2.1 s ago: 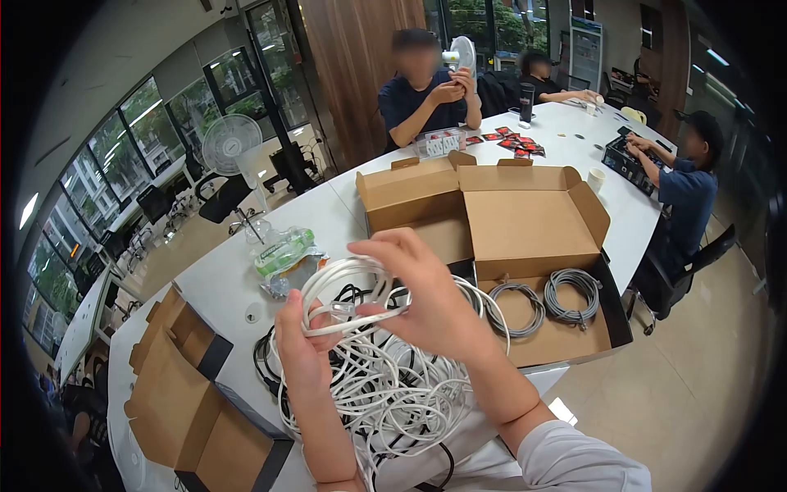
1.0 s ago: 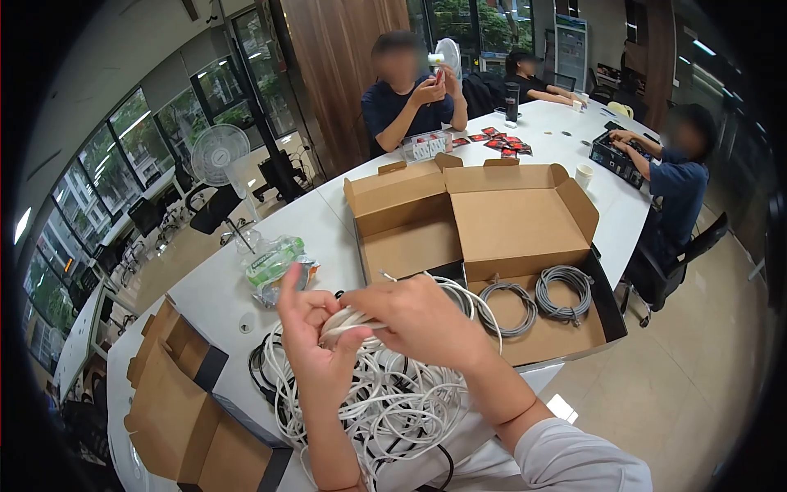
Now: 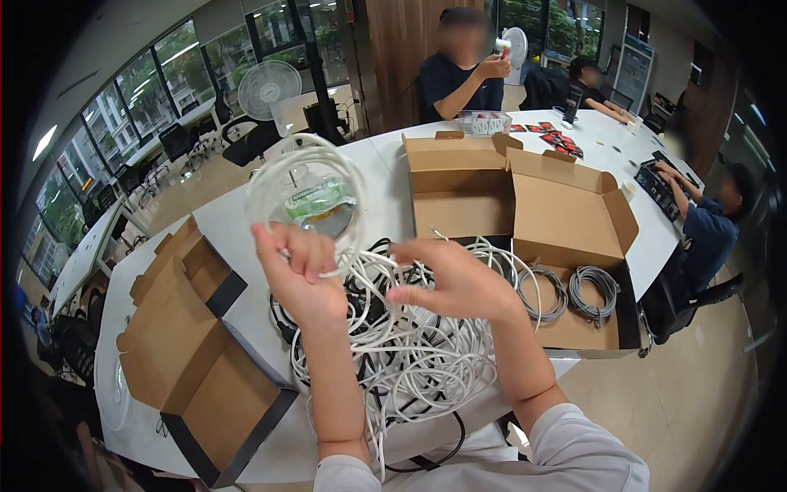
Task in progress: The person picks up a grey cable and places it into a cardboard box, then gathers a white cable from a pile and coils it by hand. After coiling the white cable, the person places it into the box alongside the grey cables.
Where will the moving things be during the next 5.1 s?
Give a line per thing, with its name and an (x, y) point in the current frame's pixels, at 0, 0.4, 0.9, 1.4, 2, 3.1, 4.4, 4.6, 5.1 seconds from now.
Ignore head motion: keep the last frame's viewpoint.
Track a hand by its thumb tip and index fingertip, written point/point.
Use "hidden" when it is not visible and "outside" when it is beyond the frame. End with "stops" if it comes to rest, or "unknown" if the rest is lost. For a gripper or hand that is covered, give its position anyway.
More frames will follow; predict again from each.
white cable: (307, 203) (264, 213) (291, 202) (242, 217) (254, 212) (388, 210) (428, 226) (428, 234) (424, 237)
left hand: (255, 227)/(283, 250) (213, 257)/(249, 267) (225, 229)/(254, 249) (190, 263)/(226, 270) (216, 280)/(263, 281) (395, 266)/(370, 261) (375, 251)/(382, 271) (377, 254)/(389, 279) (357, 247)/(390, 265)
right hand: (392, 292)/(399, 257) (382, 288)/(388, 264) (420, 236)/(407, 253) (416, 310)/(406, 293) (398, 333)/(369, 318) (481, 213)/(452, 183) (443, 220)/(431, 201) (445, 222)/(438, 234) (433, 213)/(416, 223)

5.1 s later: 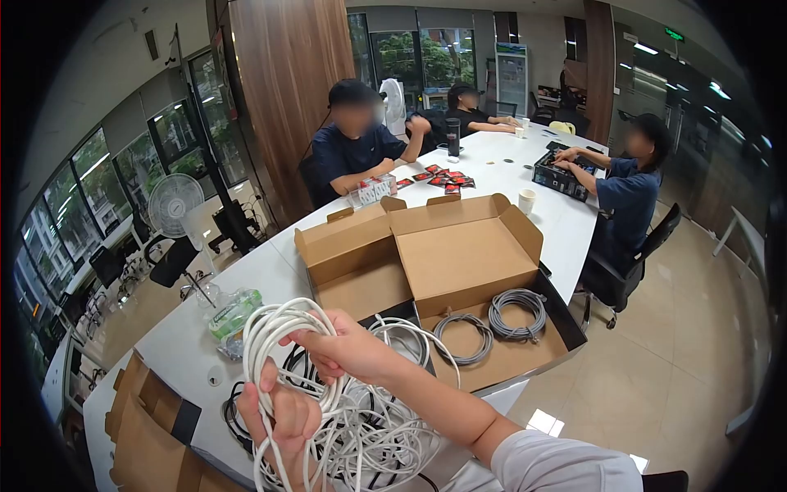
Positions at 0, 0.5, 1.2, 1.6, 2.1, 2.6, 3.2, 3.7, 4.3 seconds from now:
white cable: (290, 354) (336, 363) (324, 380) (309, 371) (356, 279) (360, 270) (374, 260) (351, 269) (345, 284)
left hand: (239, 378)/(265, 388) (333, 395)/(340, 394) (282, 411)/(313, 422) (252, 390)/(280, 407) (211, 367)/(257, 313) (153, 398)/(156, 356) (217, 385)/(224, 324) (215, 427)/(145, 360) (128, 423)/(122, 383)
right hand: (292, 331)/(285, 341) (316, 331)/(316, 277) (331, 382)/(332, 368) (333, 374)/(317, 376) (383, 260)/(368, 257) (401, 243)/(394, 252) (418, 233)/(412, 240) (403, 236)/(398, 244) (380, 254)/(377, 256)

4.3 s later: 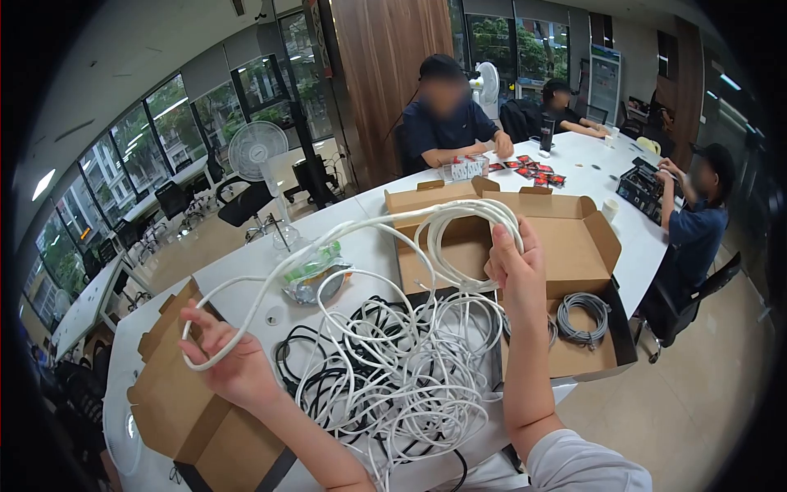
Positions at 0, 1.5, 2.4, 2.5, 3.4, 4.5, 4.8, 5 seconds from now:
white cable: (470, 244) (654, 214) (656, 243) (652, 277) (464, 320) (270, 282) (271, 284) (263, 283)
left hand: (183, 346)/(188, 305) (294, 309)/(298, 305) (480, 402)/(506, 261) (561, 356)/(652, 214) (407, 348)/(401, 369) (230, 324)/(250, 343) (229, 318)/(250, 339) (226, 314)/(244, 335)
right hand: (500, 224)/(493, 226) (665, 206)/(660, 216) (683, 225)/(674, 221) (675, 268)/(666, 256) (484, 321)/(460, 308) (459, 259)/(457, 289) (467, 249)/(457, 261) (459, 284)/(460, 288)

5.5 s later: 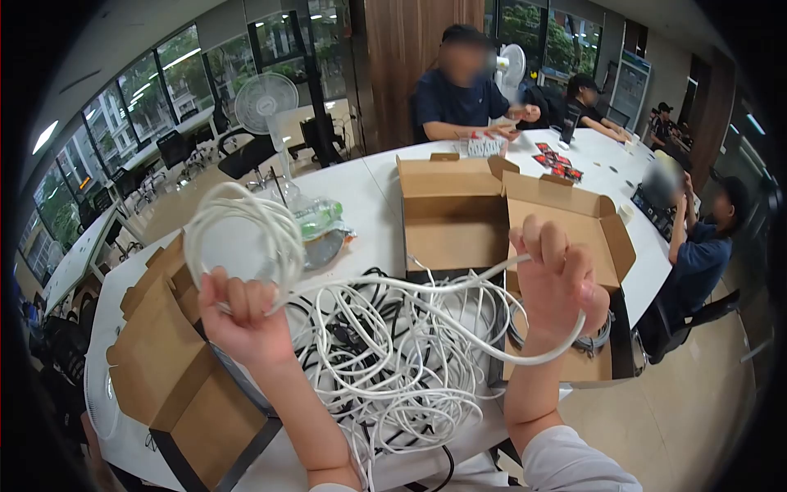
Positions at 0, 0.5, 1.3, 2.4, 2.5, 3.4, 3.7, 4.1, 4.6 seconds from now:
white cable: (246, 246) (360, 279) (270, 239) (325, 242) (320, 242) (302, 251) (326, 250) (326, 248) (252, 253)
left hand: (202, 278)/(220, 305) (322, 287)/(322, 304) (229, 272)/(250, 297) (275, 272)/(290, 303) (270, 276)/(288, 306) (266, 296)/(282, 329) (254, 277)/(274, 306) (257, 269)/(274, 300) (206, 284)/(223, 309)
right hand: (587, 293)/(572, 290) (602, 281)/(577, 258) (504, 236)/(506, 214) (441, 265)/(437, 241) (448, 262)/(448, 239) (583, 207)/(544, 206) (573, 210)/(552, 202) (564, 216)/(548, 214) (602, 218)/(579, 212)

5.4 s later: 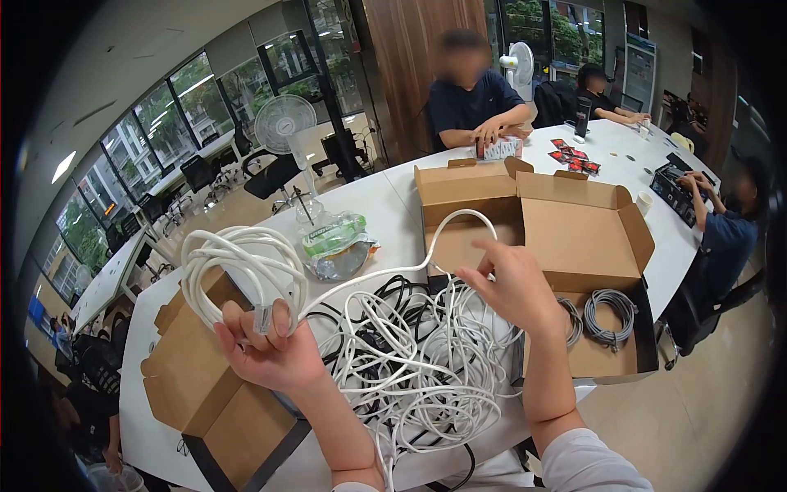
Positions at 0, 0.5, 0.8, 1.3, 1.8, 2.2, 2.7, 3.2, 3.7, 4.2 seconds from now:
white cable: (243, 278) (260, 295) (352, 286) (436, 283) (429, 262) (410, 261) (427, 271) (315, 256) (468, 317) (449, 305)
left hand: (212, 322)/(239, 341) (223, 333)/(252, 350) (306, 345)/(327, 340) (428, 331)/(409, 331) (449, 306)/(431, 307) (431, 288)/(418, 297) (354, 278)/(391, 279) (260, 283)/(282, 295) (443, 376)/(458, 364) (434, 358)/(457, 331)
right hand: (468, 269)/(476, 249) (449, 258)/(467, 214) (488, 227)/(486, 196) (494, 228)/(492, 216) (474, 263)/(494, 194) (479, 326)/(475, 237) (396, 324)/(386, 298) (406, 397)/(379, 330) (466, 295)/(492, 207) (470, 286)/(473, 284)

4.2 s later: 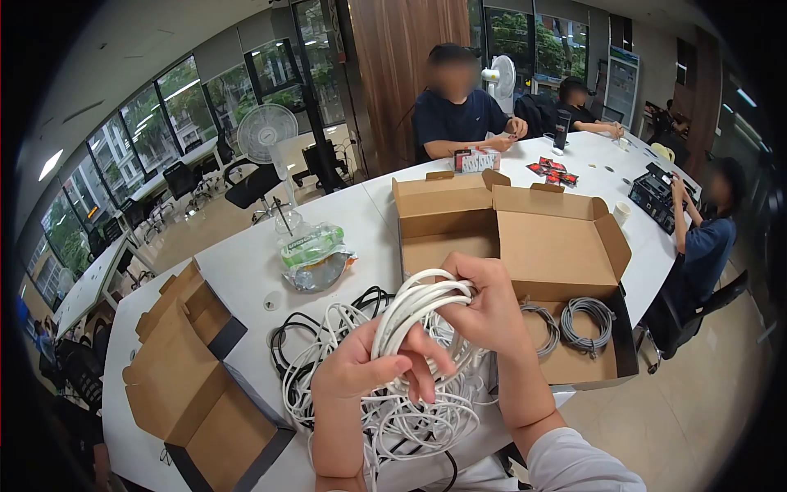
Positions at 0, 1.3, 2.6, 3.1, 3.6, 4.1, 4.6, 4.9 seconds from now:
white cable: (421, 314) (425, 316) (416, 305) (359, 283) (263, 276) (279, 276) (268, 277) (282, 278)
left hand: (407, 364)/(428, 338) (403, 323)/(429, 334) (410, 314)/(421, 321) (317, 294)/(333, 313) (215, 306)/(242, 334) (223, 305)/(251, 334) (216, 304)/(242, 333) (223, 302)/(250, 332)
right hand: (442, 296)/(444, 294) (423, 283)/(429, 280) (437, 286)/(424, 274) (409, 284)/(425, 228) (378, 352)/(382, 323) (381, 299)/(373, 269) (414, 271)/(399, 262) (465, 237)/(448, 231)

